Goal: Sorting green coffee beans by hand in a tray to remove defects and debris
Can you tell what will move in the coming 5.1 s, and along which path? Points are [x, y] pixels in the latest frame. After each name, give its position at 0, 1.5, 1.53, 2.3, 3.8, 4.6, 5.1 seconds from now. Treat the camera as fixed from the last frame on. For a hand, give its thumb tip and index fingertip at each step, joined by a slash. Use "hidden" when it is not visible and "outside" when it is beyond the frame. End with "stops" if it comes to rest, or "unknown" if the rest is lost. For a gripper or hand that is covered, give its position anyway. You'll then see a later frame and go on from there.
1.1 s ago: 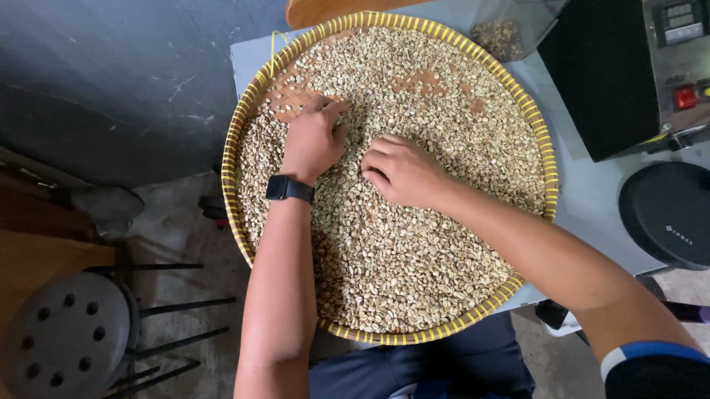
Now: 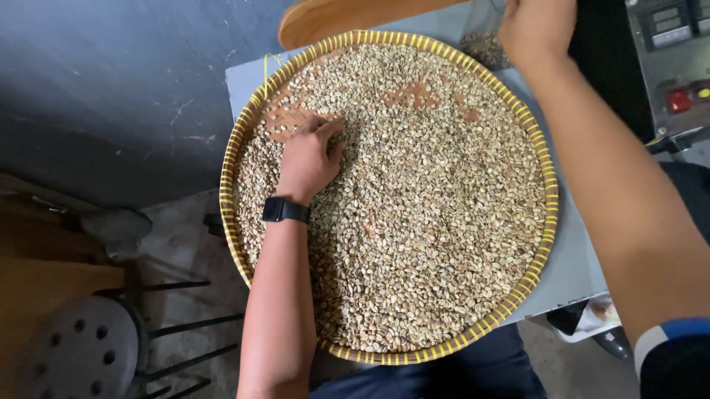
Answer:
left hand: [344, 146]/[343, 132] [340, 141]/[345, 129] [340, 140]/[344, 129] [329, 135]/[338, 130] [337, 139]/[321, 117] unknown

